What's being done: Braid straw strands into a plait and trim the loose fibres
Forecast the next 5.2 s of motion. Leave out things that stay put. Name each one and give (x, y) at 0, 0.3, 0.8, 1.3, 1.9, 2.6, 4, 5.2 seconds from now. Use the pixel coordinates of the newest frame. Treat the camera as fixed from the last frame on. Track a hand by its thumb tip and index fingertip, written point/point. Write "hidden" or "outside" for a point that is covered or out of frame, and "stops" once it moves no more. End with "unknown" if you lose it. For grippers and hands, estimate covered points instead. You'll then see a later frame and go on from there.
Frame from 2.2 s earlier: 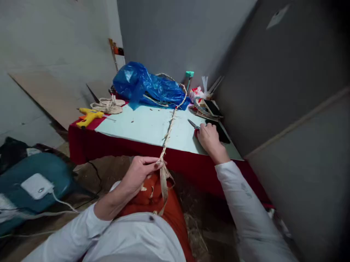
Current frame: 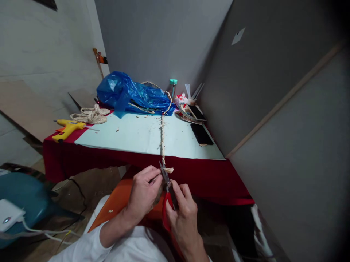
red-handled scissors: (167, 191) (167, 191) (182, 135) (181, 128) stops
braided straw plait: (163, 137) (162, 137) (156, 136) (154, 138) (154, 140) (157, 143) stops
left hand: (162, 174)/(169, 179) (163, 174)/(167, 180) (151, 176)/(154, 176) (149, 174)/(152, 173) (151, 175)/(154, 174) (155, 180)/(159, 177) (149, 182)/(152, 173) (159, 181)/(159, 178)
right hand: (173, 197)/(170, 181) (173, 197)/(168, 184) (185, 136)/(186, 134) (175, 138)/(177, 132) (162, 189)/(160, 176) (155, 198)/(148, 189) (149, 177)/(147, 181) (151, 181)/(147, 181)

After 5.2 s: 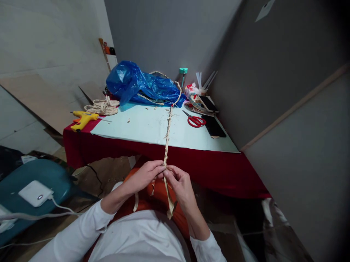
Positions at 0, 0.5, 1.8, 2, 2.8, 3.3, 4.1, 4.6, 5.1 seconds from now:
braided straw plait: (168, 132) (168, 134) (167, 135) (166, 135) (167, 136) (167, 136) (165, 136) (165, 137) (165, 139)
left hand: (171, 171)/(171, 168) (168, 168)/(168, 169) (156, 175)/(157, 179) (157, 176)/(160, 183) (164, 173)/(165, 175) (161, 173)/(162, 174) (159, 178)/(161, 173) (148, 183)/(153, 186) (148, 192)/(150, 201)
right hand: (164, 170)/(160, 169) (168, 179)/(164, 181) (162, 172)/(158, 173) (160, 172)/(156, 170) (162, 176)/(155, 171) (165, 185)/(159, 183) (156, 172)/(150, 170) (157, 175)/(153, 178) (160, 178)/(154, 175)

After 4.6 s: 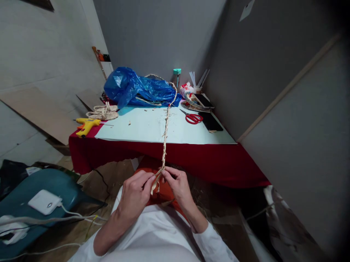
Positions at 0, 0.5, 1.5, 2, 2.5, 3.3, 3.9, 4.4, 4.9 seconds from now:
left hand: (154, 178)/(158, 181) (155, 187)/(157, 194) (162, 172)/(163, 173) (163, 174)/(163, 174) (159, 176)/(159, 181) (158, 182)/(159, 193) (169, 176)/(168, 178) (165, 174)/(165, 175) (163, 178)/(165, 178)
right hand: (161, 171)/(158, 174) (164, 173)/(158, 171) (165, 181)/(161, 183) (163, 174)/(157, 170) (162, 172)/(156, 182) (165, 172)/(159, 179) (166, 176)/(157, 174) (169, 184)/(165, 188) (162, 195)/(158, 182)

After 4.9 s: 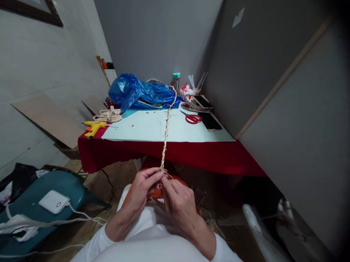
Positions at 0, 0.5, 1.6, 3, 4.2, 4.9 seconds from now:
left hand: (164, 172)/(166, 173) (163, 174)/(164, 173) (160, 189)/(162, 195) (163, 179)/(166, 181) (155, 182)/(157, 190) (160, 175)/(164, 174)
right hand: (164, 188)/(160, 176) (161, 171)/(153, 170) (165, 171)/(158, 179) (166, 188)/(161, 190) (164, 176)/(162, 190) (164, 176)/(158, 186)

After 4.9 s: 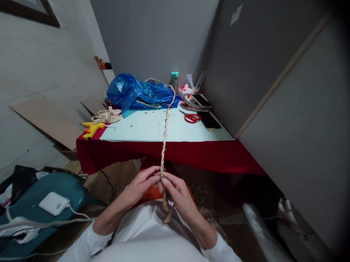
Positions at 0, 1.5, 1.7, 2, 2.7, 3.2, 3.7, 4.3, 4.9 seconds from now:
left hand: (158, 175)/(162, 174) (159, 180)/(161, 182) (157, 182)/(156, 186) (158, 192)/(160, 199) (165, 183)/(166, 181) (161, 184)/(164, 185) (155, 183)/(159, 182) (151, 191)/(149, 200) (153, 200)/(152, 210)
right hand: (162, 177)/(155, 186) (157, 178)/(150, 182) (159, 179)/(153, 185) (159, 179)/(153, 185) (162, 187)/(155, 180) (163, 204)/(157, 196) (159, 183)/(156, 180) (157, 183)/(152, 188) (157, 184)/(152, 188)

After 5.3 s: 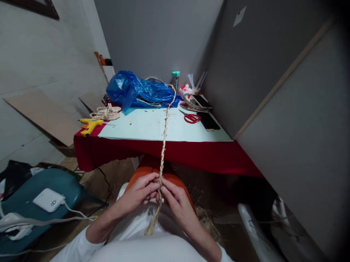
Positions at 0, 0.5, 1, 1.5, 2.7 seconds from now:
left hand: (164, 183)/(165, 186) (159, 187)/(161, 187) (156, 186)/(157, 186) (150, 190)/(149, 198) (158, 191)/(154, 197)
right hand: (161, 187)/(152, 184) (157, 199)/(153, 201) (157, 185)/(152, 184) (155, 187)/(151, 199) (163, 200)/(159, 202)

